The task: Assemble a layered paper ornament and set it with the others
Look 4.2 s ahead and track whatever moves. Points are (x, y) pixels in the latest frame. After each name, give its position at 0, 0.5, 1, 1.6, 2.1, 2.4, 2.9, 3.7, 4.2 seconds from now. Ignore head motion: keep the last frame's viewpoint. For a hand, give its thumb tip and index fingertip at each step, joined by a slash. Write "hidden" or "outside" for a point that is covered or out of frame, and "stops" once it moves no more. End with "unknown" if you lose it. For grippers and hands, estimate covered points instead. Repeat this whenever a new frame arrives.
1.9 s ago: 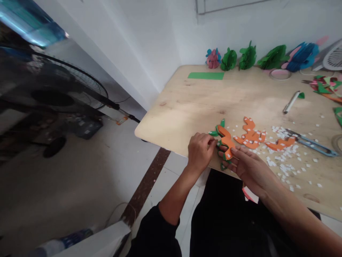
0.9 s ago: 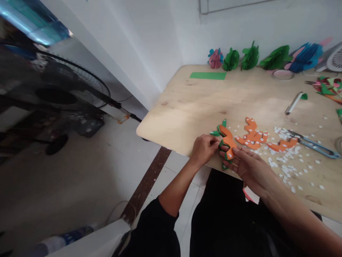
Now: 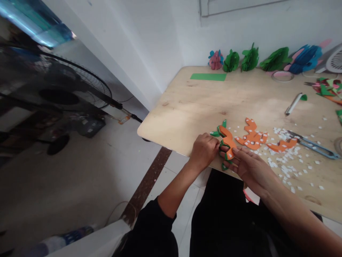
left hand: (219, 145)/(218, 147) (219, 146)/(216, 149) (217, 143)/(216, 145) (220, 145)/(218, 147) (219, 146)/(216, 149) (219, 146)/(216, 149) (204, 142)/(207, 144) (224, 171)/(224, 166) (223, 170)/(224, 168)

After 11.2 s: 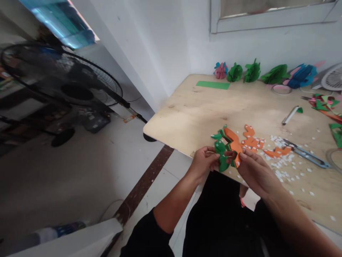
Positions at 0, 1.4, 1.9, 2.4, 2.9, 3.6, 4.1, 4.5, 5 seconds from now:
orange-faced layered paper stack: (234, 146) (242, 149) (241, 147) (244, 145) (243, 145) (242, 146) (243, 145) (243, 144) (238, 145)
left hand: (222, 155)/(218, 154) (227, 149)/(224, 147) (238, 144)/(234, 144) (239, 144)/(237, 143) (238, 144)/(237, 142) (237, 145)/(237, 142) (241, 145)/(238, 142) (242, 147)/(234, 140) (237, 144)/(231, 140)
right hand: (238, 154)/(235, 155) (245, 161)/(241, 161) (247, 158)/(245, 157) (248, 157)/(247, 155) (248, 157)/(247, 156) (246, 156)/(245, 156) (246, 156)/(244, 155) (245, 155)/(242, 156) (243, 154)/(239, 156)

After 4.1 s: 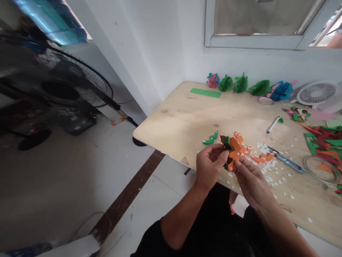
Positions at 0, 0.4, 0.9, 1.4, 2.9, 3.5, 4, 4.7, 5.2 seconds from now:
orange-faced layered paper stack: (231, 151) (232, 150) (228, 151) (224, 152) (227, 159) (235, 156) (239, 155) (237, 155) (233, 156)
left hand: (230, 152)/(227, 148) (231, 153)/(224, 146) (226, 151)/(221, 147) (222, 149)/(216, 145) (228, 150)/(223, 142) (213, 144)/(209, 136) (212, 168)/(212, 167) (217, 166)/(211, 160) (220, 170)/(212, 162)
right hand: (234, 162)/(233, 161) (234, 161)/(231, 162) (231, 160)/(228, 162) (232, 159)/(231, 150) (230, 166)/(227, 164) (237, 164)/(233, 164) (242, 163)/(240, 165) (240, 161)/(238, 164) (235, 161)/(232, 162)

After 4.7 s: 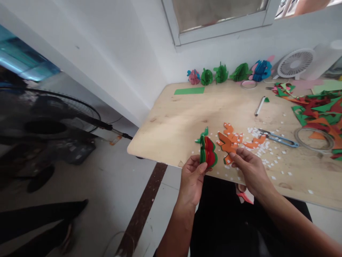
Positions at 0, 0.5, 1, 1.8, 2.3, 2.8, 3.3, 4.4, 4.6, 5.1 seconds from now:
green-faced layered paper stack: (208, 153) (208, 152) (218, 153) (222, 153) (224, 154) (212, 150) (203, 149) (222, 151) (225, 152) (216, 150)
left hand: (208, 163)/(202, 157) (210, 167)/(203, 160) (222, 171)/(213, 164) (226, 169)/(223, 162) (228, 168)/(226, 162) (211, 162)/(206, 156) (198, 159)/(198, 151) (227, 167)/(219, 160) (233, 168)/(221, 156) (225, 156)/(220, 147)

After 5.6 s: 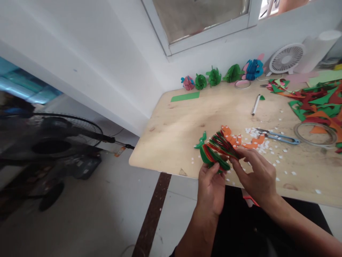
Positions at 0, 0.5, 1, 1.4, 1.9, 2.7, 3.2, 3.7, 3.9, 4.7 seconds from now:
orange-faced layered paper stack: (225, 146) (223, 145) (221, 147) (221, 149) (221, 149) (220, 151) (220, 151) (223, 151) (222, 151) (232, 145)
green-faced layered paper stack: (212, 156) (212, 156) (210, 157) (210, 157) (210, 157) (208, 156) (208, 155) (211, 151) (211, 150) (221, 144)
left hand: (219, 163)/(217, 154) (220, 162)/(216, 153) (222, 163)/(217, 152) (222, 161)/(218, 151) (223, 161)/(218, 151) (222, 161)/(220, 153) (223, 161)/(220, 152) (221, 159)/(222, 151) (220, 159)/(222, 150) (232, 153)/(231, 148)
right hand: (233, 157)/(233, 152) (232, 157)/(232, 151) (230, 158)/(231, 154) (230, 160)/(232, 156) (229, 160)/(231, 157) (228, 165)/(227, 159) (229, 167)/(225, 159) (227, 169)/(225, 161) (228, 168)/(224, 162) (239, 163)/(236, 157)

